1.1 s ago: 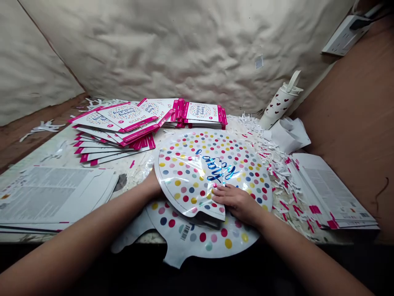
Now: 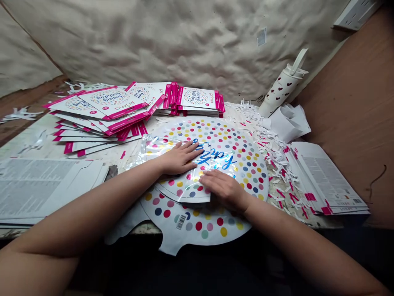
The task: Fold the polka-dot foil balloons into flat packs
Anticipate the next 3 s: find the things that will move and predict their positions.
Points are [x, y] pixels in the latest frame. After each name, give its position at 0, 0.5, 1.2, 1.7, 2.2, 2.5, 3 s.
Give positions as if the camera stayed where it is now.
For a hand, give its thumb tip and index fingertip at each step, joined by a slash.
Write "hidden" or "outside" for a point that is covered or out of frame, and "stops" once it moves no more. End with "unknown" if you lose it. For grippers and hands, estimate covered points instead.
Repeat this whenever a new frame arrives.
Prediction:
polka-dot foil birthday balloon: [183, 170] [184, 177] [186, 175] [182, 176] [195, 183] [210, 209] [208, 180]
left hand: [198, 165]/[204, 151] [201, 181]/[209, 163] [157, 179]/[166, 159] [191, 214]/[189, 186] [178, 197]/[186, 181] [191, 211]/[207, 198] [194, 188]/[188, 198]
right hand: [209, 187]/[199, 184] [217, 190]/[207, 188] [214, 160]/[216, 168] [202, 183]/[210, 158] [213, 220]/[199, 213] [229, 202]/[229, 183] [219, 179]/[216, 180]

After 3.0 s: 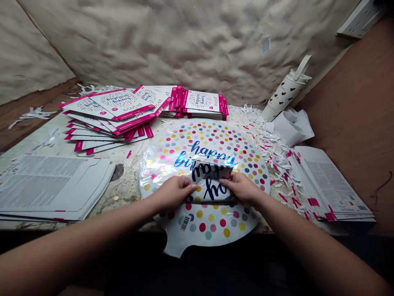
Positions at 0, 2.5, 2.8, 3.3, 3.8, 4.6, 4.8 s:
polka-dot foil birthday balloon: [211, 182] [242, 161] [235, 169] [237, 176] [237, 172] [235, 175] [231, 179]
pink and white packaging sleeve: [52, 186] [169, 193] [190, 200] [188, 203] [188, 203] [198, 202] [194, 210]
left hand: [198, 189]/[191, 199] [175, 163]/[174, 163] [200, 176]/[208, 176] [210, 180]/[215, 179] [212, 181]/[213, 182] [213, 181]/[216, 185] [215, 185]/[216, 188]
right hand: [222, 181]/[219, 182] [242, 166]/[239, 163] [238, 169]/[239, 166] [236, 177]/[236, 173] [242, 176]/[238, 168] [230, 166]/[231, 166] [230, 163]/[231, 168]

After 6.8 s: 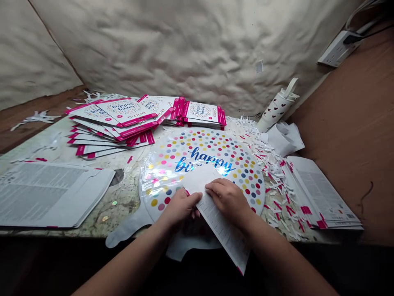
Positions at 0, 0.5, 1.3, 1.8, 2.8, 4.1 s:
pink and white packaging sleeve: [219, 215] [222, 215] [211, 188] [208, 179] [204, 170] [203, 107]
left hand: [205, 194]/[203, 202] [211, 198]/[208, 209] [186, 198]/[195, 187] [196, 200]/[193, 199] [195, 186]/[196, 196] [200, 114]/[205, 107]
right hand: [210, 190]/[206, 192] [212, 195]/[209, 198] [227, 198]/[217, 188] [220, 205]/[218, 200] [204, 206]/[201, 193] [245, 207]/[240, 196]

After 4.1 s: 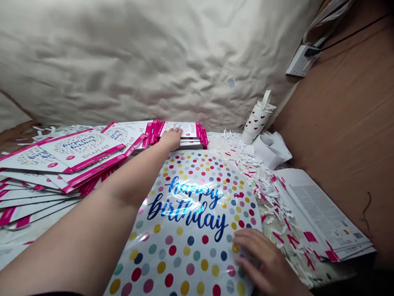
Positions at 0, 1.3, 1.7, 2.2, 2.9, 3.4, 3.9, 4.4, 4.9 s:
pink and white packaging sleeve: [180, 130] [184, 174] [172, 176] [90, 146] [86, 146] stops
polka-dot foil birthday balloon: [188, 210] [188, 210] [188, 210] [188, 210] [189, 212] [188, 219] [184, 214] [179, 210] [181, 207]
left hand: [178, 138]/[183, 129] [179, 196]/[188, 176] [159, 192]/[168, 184] [44, 161]/[71, 155] outside [157, 292]/[167, 274] outside/[156, 277] [113, 278]/[145, 254] [134, 274]/[154, 253]
right hand: [241, 262]/[232, 244] [209, 181]/[199, 164] [181, 148]/[181, 143] [183, 137]/[184, 132] outside [197, 295]/outside [242, 284]/[222, 250] [241, 252]/[227, 218] [254, 278]/[235, 224]

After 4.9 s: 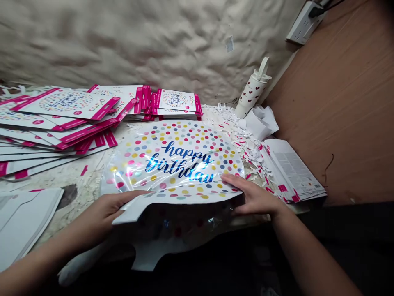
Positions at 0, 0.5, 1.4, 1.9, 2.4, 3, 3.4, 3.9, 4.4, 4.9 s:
polka-dot foil birthday balloon: [175, 169] [182, 155] [177, 149] [173, 149] [160, 150] [154, 145] [164, 139] [185, 192] [187, 193] [184, 194]
left hand: [139, 209]/[154, 197] [122, 163]/[120, 172] [149, 188]/[147, 168] [196, 186]/[184, 163] [165, 203]/[168, 195] [107, 172]/[108, 175] [145, 206]/[146, 173] [118, 156]/[126, 160] [175, 138]/[173, 150] [162, 146]/[168, 135]
right hand: [235, 209]/[224, 176] [233, 157]/[233, 165] [218, 170]/[225, 156] [224, 144]/[233, 136] [133, 190]/[115, 171] [133, 179]/[134, 170] [183, 140]/[179, 139] [205, 207]/[189, 200] [202, 211]/[187, 207] [204, 212]/[189, 207]

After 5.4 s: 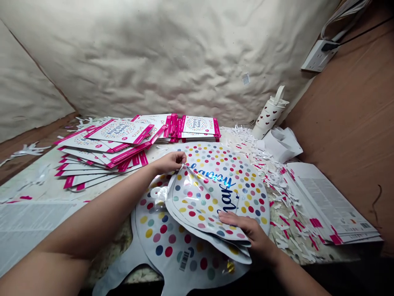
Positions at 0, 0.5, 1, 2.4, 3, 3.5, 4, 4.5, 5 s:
polka-dot foil birthday balloon: [203, 201] [198, 219] [198, 219] [211, 222] [215, 202] [206, 202] [209, 197] [212, 197] [217, 198]
pink and white packaging sleeve: [28, 226] [28, 226] [28, 226] [28, 226] [28, 226] [28, 226] [28, 226] [28, 226] [39, 250]
left hand: [185, 170]/[183, 166] [169, 159]/[169, 158] [217, 209]/[220, 193] [190, 229]/[204, 211] [200, 212]/[198, 220] [193, 204]/[193, 207] [194, 202]/[199, 198] [133, 216]/[135, 204] [94, 268]/[95, 219]
right hand: [231, 234]/[220, 220] [230, 236]/[216, 226] [233, 237]/[223, 237] [236, 232]/[245, 204] [229, 207]/[227, 212] [204, 204]/[198, 189] [219, 189]/[211, 179] [213, 202]/[214, 195] [215, 202]/[217, 191]

